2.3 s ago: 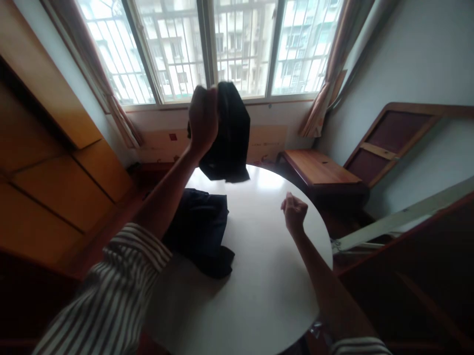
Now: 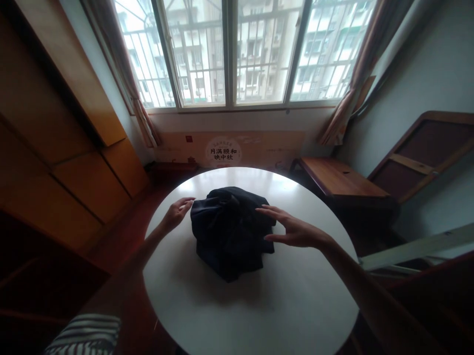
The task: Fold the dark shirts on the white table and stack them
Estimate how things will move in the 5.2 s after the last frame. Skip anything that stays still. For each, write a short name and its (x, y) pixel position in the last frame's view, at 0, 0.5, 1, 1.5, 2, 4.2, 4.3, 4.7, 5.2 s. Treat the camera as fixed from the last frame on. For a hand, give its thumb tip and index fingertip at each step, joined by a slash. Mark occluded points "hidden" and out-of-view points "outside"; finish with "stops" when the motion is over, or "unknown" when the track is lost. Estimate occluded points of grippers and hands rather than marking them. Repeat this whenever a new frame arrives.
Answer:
black polo shirt: (238, 229) (237, 220) (222, 203) (221, 202) (215, 191) hidden (210, 180) stops
navy blue shirt: (207, 247) (224, 252) (202, 235) (184, 225) (181, 207) hidden (187, 193) stops
left hand: (193, 203)/(196, 199) (219, 240)/(218, 203) (195, 227)/(197, 217) (222, 231)/(231, 205) (210, 198)/(207, 179) unknown
right hand: (269, 237)/(256, 209) (247, 234)/(247, 203) (220, 218)/(220, 194) (231, 218)/(227, 201) (259, 216)/(256, 210) (256, 219)/(255, 223) (258, 216)/(262, 224) (259, 219)/(262, 226) (255, 253)/(258, 220)

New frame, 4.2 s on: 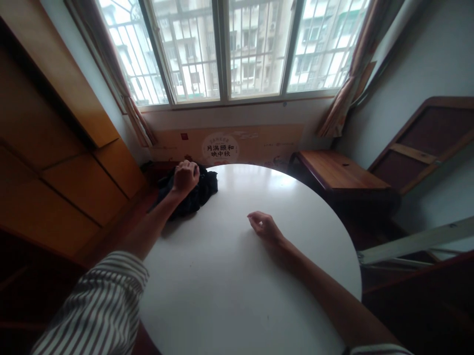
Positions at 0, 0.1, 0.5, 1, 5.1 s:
black polo shirt: hidden (201, 179) (201, 179) (201, 179) (270, 238)
right hand: (250, 219)/(250, 223) (252, 217)/(256, 225) (254, 219)/(257, 226) (250, 255)/(253, 220) (291, 217)/(289, 211)

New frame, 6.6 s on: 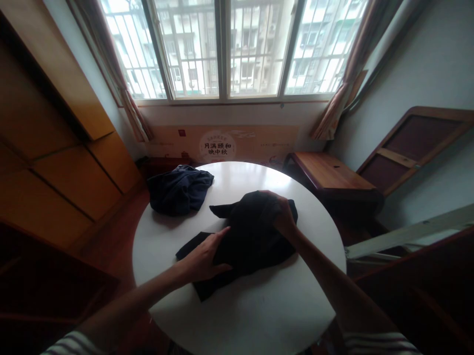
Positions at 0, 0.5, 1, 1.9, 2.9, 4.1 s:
black polo shirt: (248, 237) (251, 264) (253, 203) (234, 234) (246, 239) (250, 241)
left hand: (229, 267)/(229, 231) (165, 243)/(173, 232) (224, 184)/(224, 184) (213, 225)/(209, 217) (183, 260)/(185, 261) (242, 199)/(239, 190)
right hand: (262, 205)/(253, 196) (324, 242)/(322, 243) (273, 183)/(277, 184) (262, 240)/(260, 223) (314, 275)/(305, 264) (262, 198)/(271, 190)

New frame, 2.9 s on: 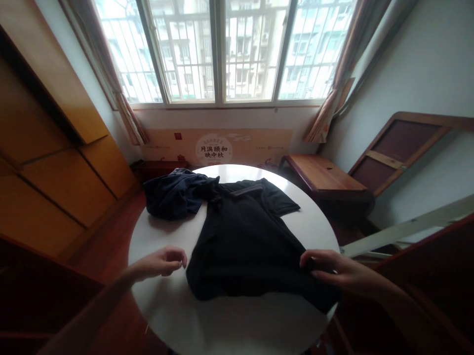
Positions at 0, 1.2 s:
left hand: (182, 265)/(183, 267) (239, 202)/(237, 193)
right hand: (313, 275)/(303, 265) (260, 200)/(268, 192)

